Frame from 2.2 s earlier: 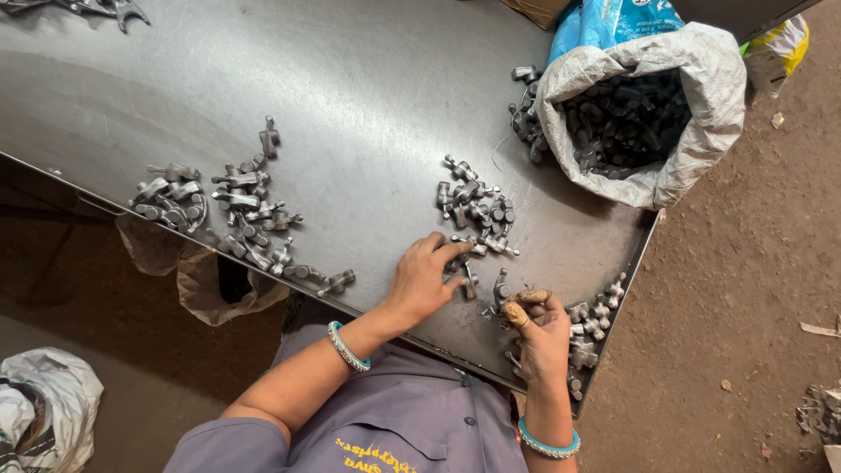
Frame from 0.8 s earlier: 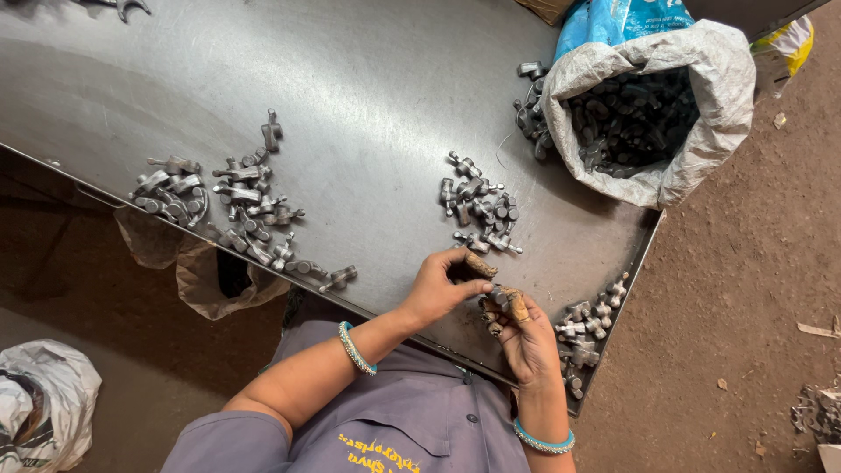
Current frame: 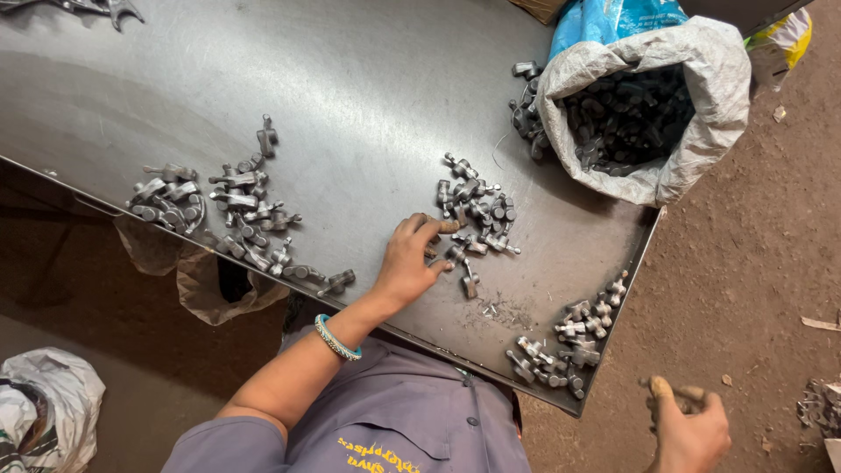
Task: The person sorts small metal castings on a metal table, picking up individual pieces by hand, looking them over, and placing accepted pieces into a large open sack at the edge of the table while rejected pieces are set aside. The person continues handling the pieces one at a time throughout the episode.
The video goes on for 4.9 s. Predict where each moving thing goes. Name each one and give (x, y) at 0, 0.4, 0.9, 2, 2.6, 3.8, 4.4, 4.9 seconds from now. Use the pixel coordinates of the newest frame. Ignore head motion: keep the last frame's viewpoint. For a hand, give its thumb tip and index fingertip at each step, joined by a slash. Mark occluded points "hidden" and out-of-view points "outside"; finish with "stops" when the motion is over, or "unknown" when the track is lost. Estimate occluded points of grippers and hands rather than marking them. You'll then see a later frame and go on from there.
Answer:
small forked metal casting: (470, 282) (470, 282) (482, 283) (464, 279) (449, 274) hidden hidden hidden
small forked metal casting: hidden hidden hidden (497, 261) (523, 283) (466, 283) hidden hidden
small forked metal casting: hidden hidden hidden hidden (480, 283) hidden (501, 285) (502, 294)
handful of metal castings: hidden hidden hidden hidden hidden hidden (441, 280) (454, 307)
left hand: (451, 265)/(446, 227) (444, 264)/(450, 233) (452, 269)/(462, 230) (464, 263)/(465, 266) (460, 259)/(459, 261) (468, 253)/(479, 272) (469, 282)/(469, 276) (482, 273)/(483, 295)
right hand: (657, 384)/(675, 392) (591, 330)/(610, 327) (472, 287)/(496, 272) (502, 274)/(501, 243) (537, 294)/(540, 275) (498, 297)/(497, 285) (517, 295)/(532, 279) (521, 289)/(513, 281)

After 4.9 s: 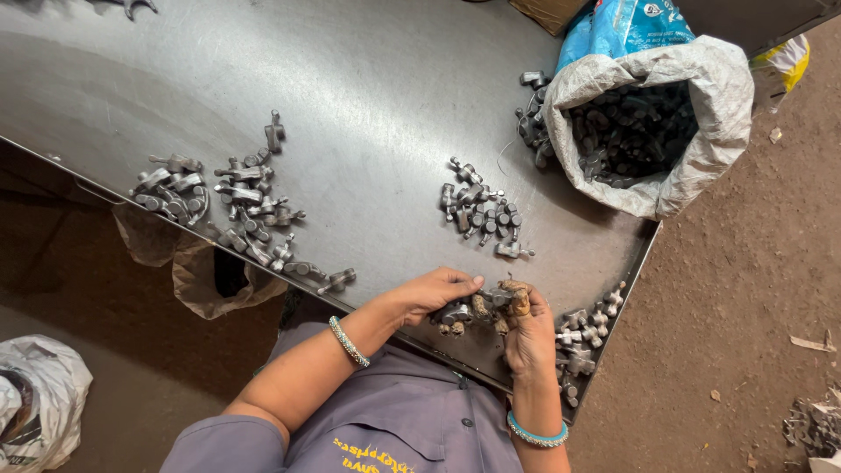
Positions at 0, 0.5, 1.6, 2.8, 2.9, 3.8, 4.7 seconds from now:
handful of metal castings: (452, 311) (451, 293) (502, 250) hidden hidden hidden hidden
small forked metal casting: (514, 250) (514, 250) (544, 267) hidden hidden hidden hidden
small forked metal casting: hidden hidden hidden (489, 293) (490, 298) (424, 234) hidden
small forked metal casting: hidden hidden hidden hidden hidden (501, 265) (499, 297)
left hand: (481, 278)/(481, 301) (464, 254)/(473, 278) (513, 208)/(529, 225) (481, 267)/(487, 244) (486, 281)/(495, 259) (439, 221)/(440, 213) (468, 266)/(461, 247)
right hand: (519, 295)/(511, 288) (483, 293)/(496, 274) (569, 252)/(544, 263) (491, 307)/(509, 289) (503, 308)/(509, 290) (485, 272)/(500, 249) (507, 305)/(520, 290)

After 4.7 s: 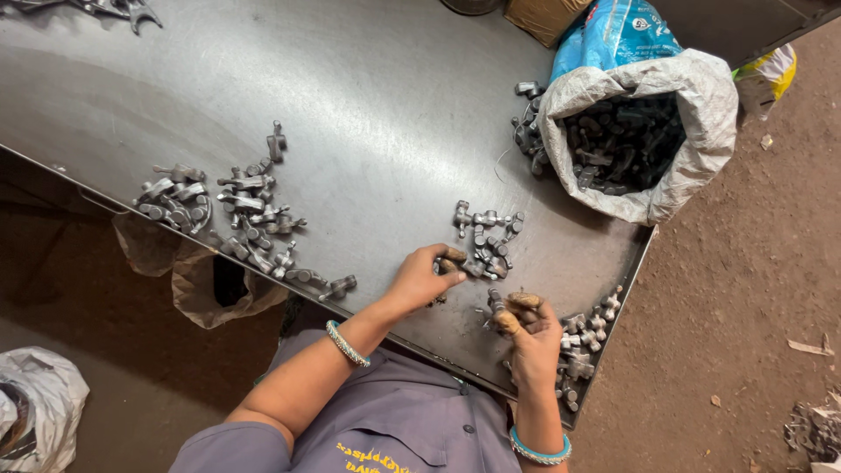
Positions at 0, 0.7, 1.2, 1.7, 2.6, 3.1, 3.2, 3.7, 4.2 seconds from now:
small forked metal casting: (476, 269) (482, 275) (516, 302) (474, 295) hidden hidden hidden hidden hidden
handful of metal castings: hidden (444, 281) (458, 300) (445, 308) (443, 295) (452, 306) (451, 299) (482, 271) hidden
small forked metal casting: hidden hidden (486, 279) (486, 279) (512, 309) (492, 288) (498, 286) (520, 288) hidden
left hand: (465, 274)/(458, 255) (462, 274)/(465, 263) (472, 304)/(484, 280) (463, 266)/(480, 284) (461, 268)/(465, 268) (468, 268)/(474, 277) (463, 263)/(470, 273) (498, 244)/(499, 255) (579, 193)/(573, 163)
right hand: (503, 312)/(515, 298) (491, 297)/(494, 265) (531, 303)/(523, 293) (499, 311)/(499, 292) (530, 305)/(520, 302) (509, 282)/(494, 276) (514, 279)/(500, 281) (527, 269)/(533, 266) (484, 265)/(489, 248)

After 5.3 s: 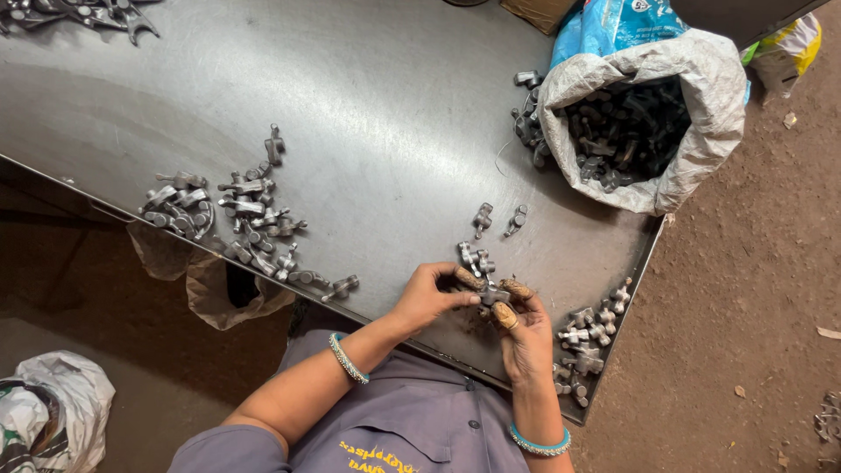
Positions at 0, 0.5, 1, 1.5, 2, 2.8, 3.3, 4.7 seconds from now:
small forked metal casting: (491, 296) (627, 353) hidden hidden hidden hidden hidden hidden
small forked metal casting: (482, 218) (481, 218) (445, 234) (482, 282) (505, 307) hidden hidden hidden
small forked metal casting: (467, 256) (467, 256) (467, 256) (467, 256) (467, 256) (446, 253) (491, 279) (461, 288)
small forked metal casting: (485, 264) (485, 264) (485, 264) (485, 264) (485, 264) (485, 264) (485, 264) (499, 291)
left hand: (478, 300)/(477, 286) (483, 246)/(478, 211) (463, 251)/(460, 231) (467, 281)/(464, 270) (481, 297)/(476, 266) (458, 244)/(458, 242) (471, 271)/(470, 277) (489, 301)/(475, 295)
right hand: (502, 309)/(511, 287) (641, 353)/(648, 359) (658, 353)/(668, 358) (501, 290)/(501, 272) (520, 316)/(528, 301) (641, 346)/(658, 344) (506, 295)/(515, 277) (518, 296)/(519, 281)

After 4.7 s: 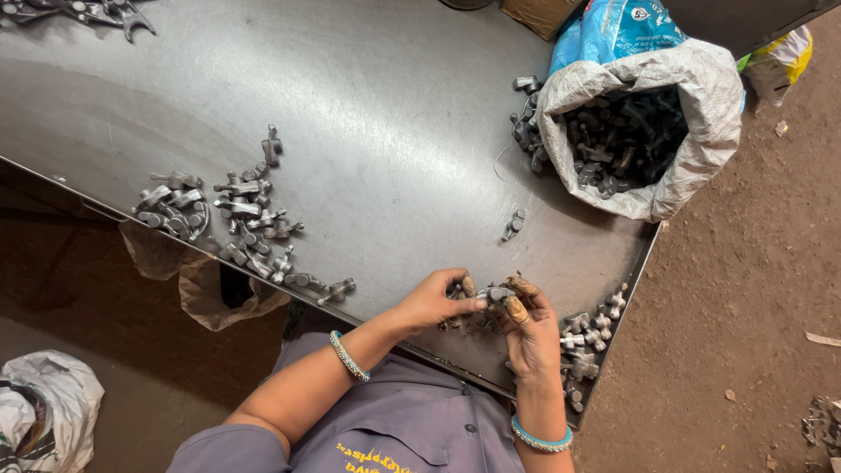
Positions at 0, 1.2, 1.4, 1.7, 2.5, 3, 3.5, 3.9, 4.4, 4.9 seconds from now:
open white and blue sack of castings: (636, 130) (636, 130) (636, 130) (636, 130) (636, 130) (636, 130) (636, 130) (660, 110) (631, 133) (631, 133)
small forked metal casting: (514, 225) (506, 267) (515, 281) (517, 283) hidden hidden hidden hidden hidden hidden
cluster of metal castings: (527, 126) (527, 126) (527, 126) (527, 126) (521, 129) (525, 142) (478, 218) (472, 233) (469, 212) (465, 249)
left hand: (485, 305)/(472, 299) (460, 249)/(465, 268) (461, 251)/(466, 269) (464, 250)/(469, 267) (520, 110)/(525, 55) (535, 142)/(559, 90) (541, 171)/(505, 162) (627, 76)/(599, 83) (471, 179)/(486, 163) (450, 269)/(463, 216)
right hand: (514, 300)/(516, 285) (496, 277)/(517, 263) (524, 284)/(527, 270) (536, 285)/(522, 274) (504, 218)/(523, 199) (486, 183)/(505, 175) (537, 238)/(540, 231) (572, 176)/(588, 147) (481, 185)/(496, 163) (478, 224)/(479, 212)

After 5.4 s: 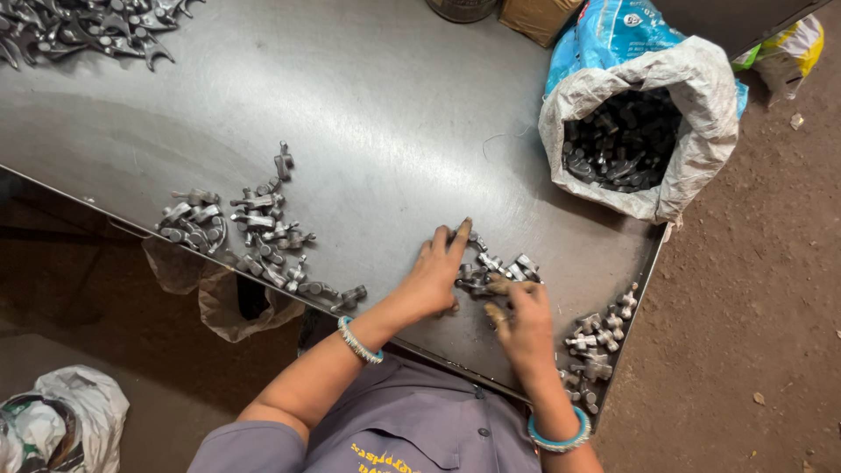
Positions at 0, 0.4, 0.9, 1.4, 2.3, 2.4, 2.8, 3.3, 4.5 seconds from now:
small forked metal casting: (478, 282) (481, 315) (490, 314) (490, 317) (435, 261) (444, 277) (448, 309) hidden hidden
small forked metal casting: hidden hidden hidden hidden (477, 301) (498, 308) (512, 307) (507, 313) hidden
left hand: (452, 305)/(467, 220) (471, 283)/(480, 204) (473, 288)/(472, 260) (487, 298)/(491, 287) (427, 234)/(429, 232) (456, 264)/(459, 261) (479, 296)/(476, 300) (486, 306)/(480, 317) (476, 254)/(479, 224)
right hand: (491, 307)/(498, 288) (486, 329)/(498, 311) (492, 326)/(508, 309) (506, 313)/(497, 305) (471, 321)/(479, 304) (492, 314)/(500, 299) (529, 316)/(534, 296) (523, 316)/(521, 298) (536, 288)/(529, 251)

